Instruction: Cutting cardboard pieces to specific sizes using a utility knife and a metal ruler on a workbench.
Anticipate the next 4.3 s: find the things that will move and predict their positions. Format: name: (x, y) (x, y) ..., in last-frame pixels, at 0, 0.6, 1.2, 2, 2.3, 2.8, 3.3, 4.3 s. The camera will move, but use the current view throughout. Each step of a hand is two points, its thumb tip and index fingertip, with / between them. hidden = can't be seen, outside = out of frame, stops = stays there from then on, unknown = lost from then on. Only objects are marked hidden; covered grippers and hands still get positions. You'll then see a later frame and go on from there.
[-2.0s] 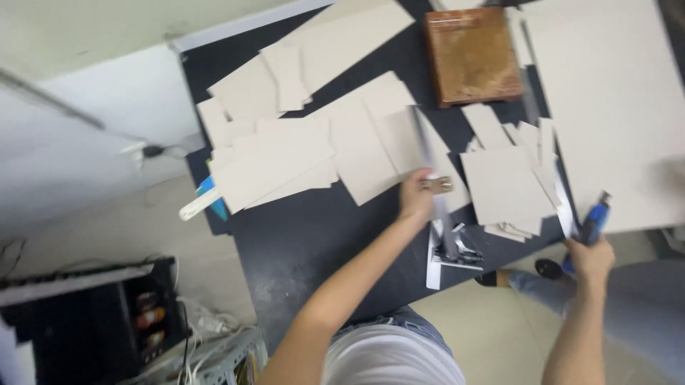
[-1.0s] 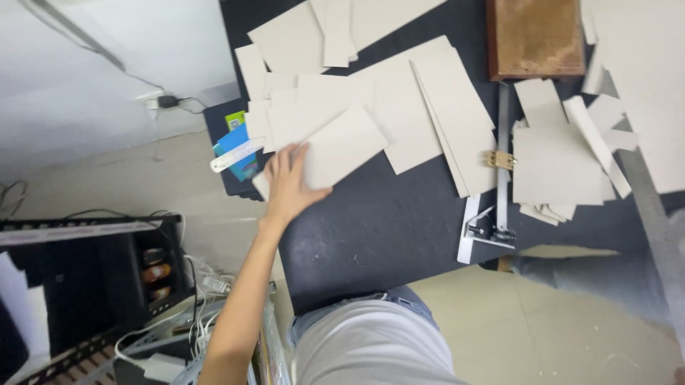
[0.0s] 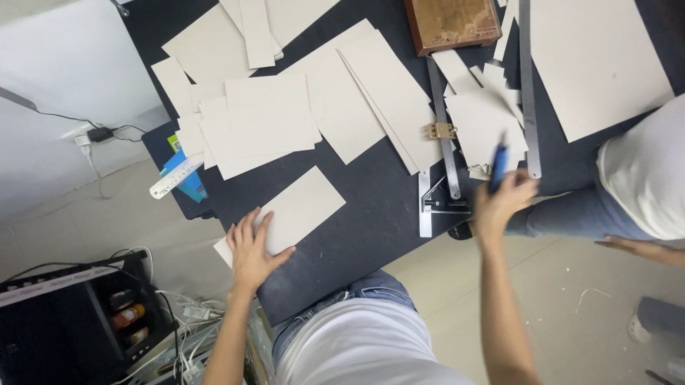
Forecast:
blue utility knife: (498, 169) (499, 174) (400, 165) (371, 232) (358, 244) (360, 234) (337, 245) (325, 246)
short steel ruler: (178, 175) (178, 175) (178, 175) (114, 183) (98, 233) (324, 222) (298, 232) (296, 228)
long cardboard strip: (281, 217) (283, 217) (285, 220) (285, 220) (285, 220) (285, 220) (294, 222) (294, 221)
left hand: (295, 248)/(272, 214) (297, 248)/(274, 214) (260, 219)/(242, 201) (87, 211)/(65, 202) (83, 320)/(40, 309) (315, 266)/(295, 228) (304, 247)/(285, 214) (311, 243)/(283, 213)
right hand: (489, 189)/(502, 178) (475, 192)/(486, 188) (406, 189)/(406, 155) (366, 255)/(360, 239) (335, 266)/(330, 251) (351, 253)/(353, 246) (334, 259)/(337, 237) (342, 261)/(326, 238)

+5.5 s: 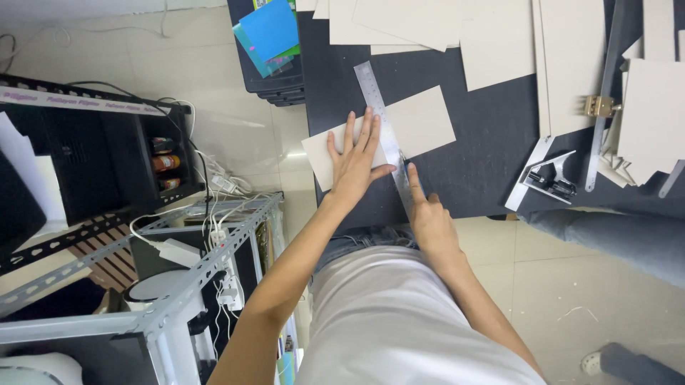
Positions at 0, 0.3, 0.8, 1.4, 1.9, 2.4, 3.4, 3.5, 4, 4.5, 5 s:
blue utility knife: (408, 176) (407, 173) (408, 174) (389, 124) (416, 151) (406, 182) (419, 202) (454, 149) (561, 136) (485, 156) (542, 159)
short steel ruler: (387, 144) (386, 145) (388, 143) (389, 149) (390, 150) (390, 150) (389, 152) (391, 151) (391, 155) (391, 150) (545, 134)
long cardboard strip: (379, 138) (379, 138) (378, 139) (375, 141) (377, 141) (377, 142) (345, 155) (344, 154) (339, 153) (360, 144) (527, 44)
small square cardboard offcut: hidden hidden hidden hidden hidden hidden (418, 129) (418, 129) (499, 121) (643, 129) (643, 129)
left hand: (396, 169)/(378, 118) (396, 169)/(377, 118) (395, 168)/(377, 118) (392, 170)/(377, 120) (392, 168)/(376, 119) (392, 168)/(377, 118) (391, 169)/(377, 119) (389, 169)/(377, 119) (384, 177)/(372, 120) (360, 183)/(355, 141) (529, 95)/(510, 37)
right hand: (420, 207)/(412, 168) (420, 208)/(412, 169) (419, 207)/(413, 168) (401, 152)/(394, 118) (423, 178)/(417, 143) (416, 206)/(405, 168) (428, 219)/(426, 182) (440, 174)/(454, 157) (526, 132)/(541, 130) (451, 165)/(473, 160) (493, 167)/(507, 167)

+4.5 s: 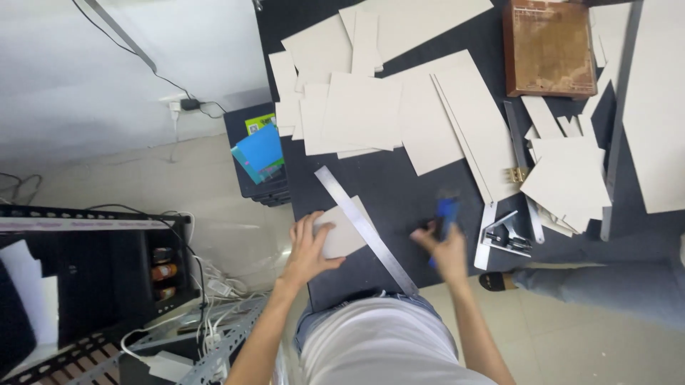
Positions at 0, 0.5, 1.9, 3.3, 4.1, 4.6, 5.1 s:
blue utility knife: (443, 225) (486, 221) (447, 219) (383, 237) (400, 237) (396, 233) (396, 231)
short steel ruler: (366, 230) (481, 201) (433, 208) (373, 211) (367, 225) (368, 214) (367, 213)
long cardboard strip: (340, 229) (445, 142) (460, 123) hidden hidden hidden hidden
large square cardboard sheet: (362, 112) (362, 112) (343, 185) (467, 131) stops
left hand: (344, 262)/(334, 226) (453, 175)/(428, 140) (308, 199)/(293, 183) (338, 211)/(333, 193) (381, 242)/(344, 203) (390, 238)/(350, 199) (389, 238)/(350, 198)
right hand: (418, 236)/(435, 229) (451, 233)/(462, 231) (421, 238)/(432, 238) (389, 250)/(389, 237) (413, 254)/(402, 231) stops

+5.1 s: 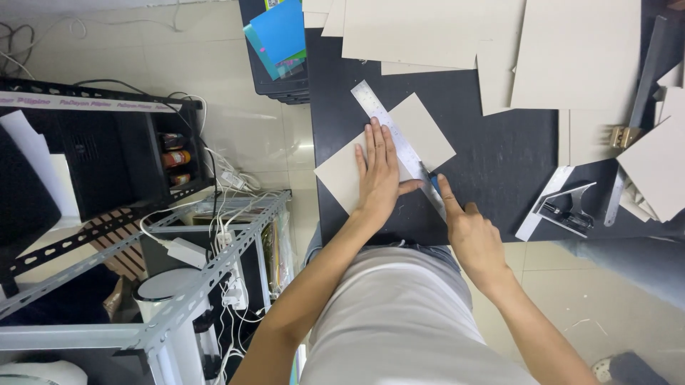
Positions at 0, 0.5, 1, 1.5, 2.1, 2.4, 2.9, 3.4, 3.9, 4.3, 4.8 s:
blue utility knife: (435, 182) (433, 181) (429, 161) (409, 150) (397, 131) (435, 189) (407, 119) (419, 167) (447, 114) (556, 154) (495, 167)
short steel ruler: (404, 151) (405, 152) (407, 154) (409, 159) (412, 159) (409, 156) (412, 162) (409, 158) (412, 162) (416, 168) (416, 168)
small rectangular cardboard sheet: (384, 157) (383, 159) (383, 159) (382, 163) (381, 163) (382, 160) (381, 162) (379, 163) (362, 170) (371, 170) (373, 175)
small rectangular cardboard offcut: hidden hidden hidden hidden hidden hidden hidden hidden (422, 123) (481, 140) (657, 154)
left hand: (423, 185)/(386, 128) (423, 185)/(385, 130) (424, 186)/(385, 130) (420, 187)/(385, 130) (421, 186)/(384, 130) (420, 183)/(384, 128) (420, 185)/(383, 131) (420, 184)/(384, 130) (420, 186)/(387, 131) (397, 209)/(379, 144) (391, 210)/(380, 156)
right hand: (452, 217)/(443, 182) (453, 215)/(443, 181) (440, 189)/(433, 158) (427, 180)/(417, 148) (413, 155)/(401, 124) (454, 219)/(444, 187) (421, 153)/(411, 121) (443, 202)/(427, 169) (429, 153)/(456, 132) (517, 163)/(529, 159) (466, 195)/(495, 179)

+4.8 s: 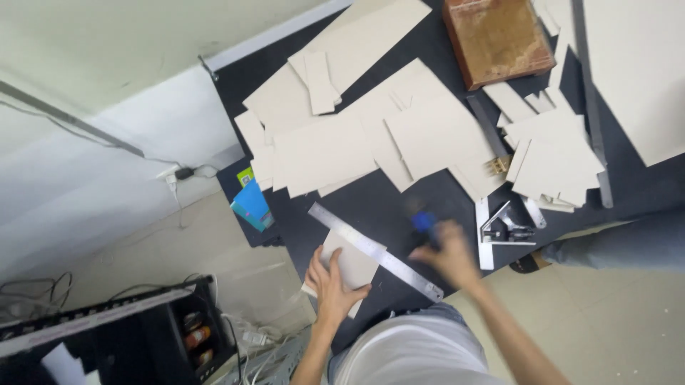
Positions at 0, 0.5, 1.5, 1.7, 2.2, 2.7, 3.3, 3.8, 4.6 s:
blue utility knife: (426, 225) (406, 246) (439, 235) (443, 240) (450, 261) (443, 275) (439, 263) (427, 264) (426, 259)
short steel ruler: (376, 251) (379, 240) (399, 205) (400, 208) (410, 231) (398, 242) (398, 248) (406, 258) (405, 248)
small rectangular cardboard sheet: (341, 269) (365, 266) hidden hidden hidden hidden hidden hidden hidden
wide rectangular cardboard sheet: hidden hidden (329, 161) (328, 163) (309, 197) (335, 237) (372, 248) stops
large rectangular cardboard sheet: hidden hidden hidden hidden (341, 153) (296, 216) (318, 221) stops
left hand: (369, 292)/(339, 253) (346, 267)/(340, 252) (318, 182)/(280, 163) (312, 187)/(274, 173) (282, 231)/(277, 231) (305, 275)/(299, 272) (367, 267)/(356, 249) (409, 267)/(374, 225) (415, 263)/(375, 219)
right hand: (418, 254)/(433, 233) (405, 269)/(409, 260) (418, 253)/(426, 243) (421, 257)/(428, 247) (427, 276)/(436, 270) (421, 292)/(427, 282) (427, 283)/(436, 276) (443, 280)/(430, 255) (442, 280)/(428, 253)

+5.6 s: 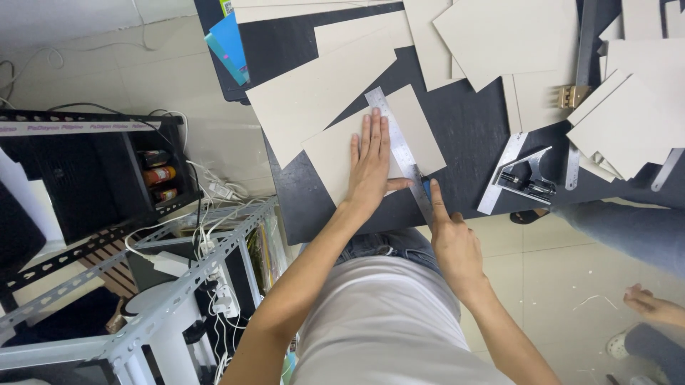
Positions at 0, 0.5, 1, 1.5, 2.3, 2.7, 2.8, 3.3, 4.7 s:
blue utility knife: (427, 187) (425, 188) (429, 189) (427, 137) (397, 124) (425, 192) (436, 208) (388, 118) (457, 118)
wide rectangular cardboard sheet: (374, 151) (372, 152) (373, 151) (366, 149) (368, 153) (369, 154) (371, 154) (368, 157) (352, 160)
right hand: (436, 218)/(434, 185) (435, 219)/(433, 185) (441, 222)/(436, 182) (432, 172)/(432, 132) (409, 155)/(400, 124) (444, 229)/(428, 196) (453, 234)/(439, 205) (407, 152)/(395, 118) (431, 157)/(459, 149)

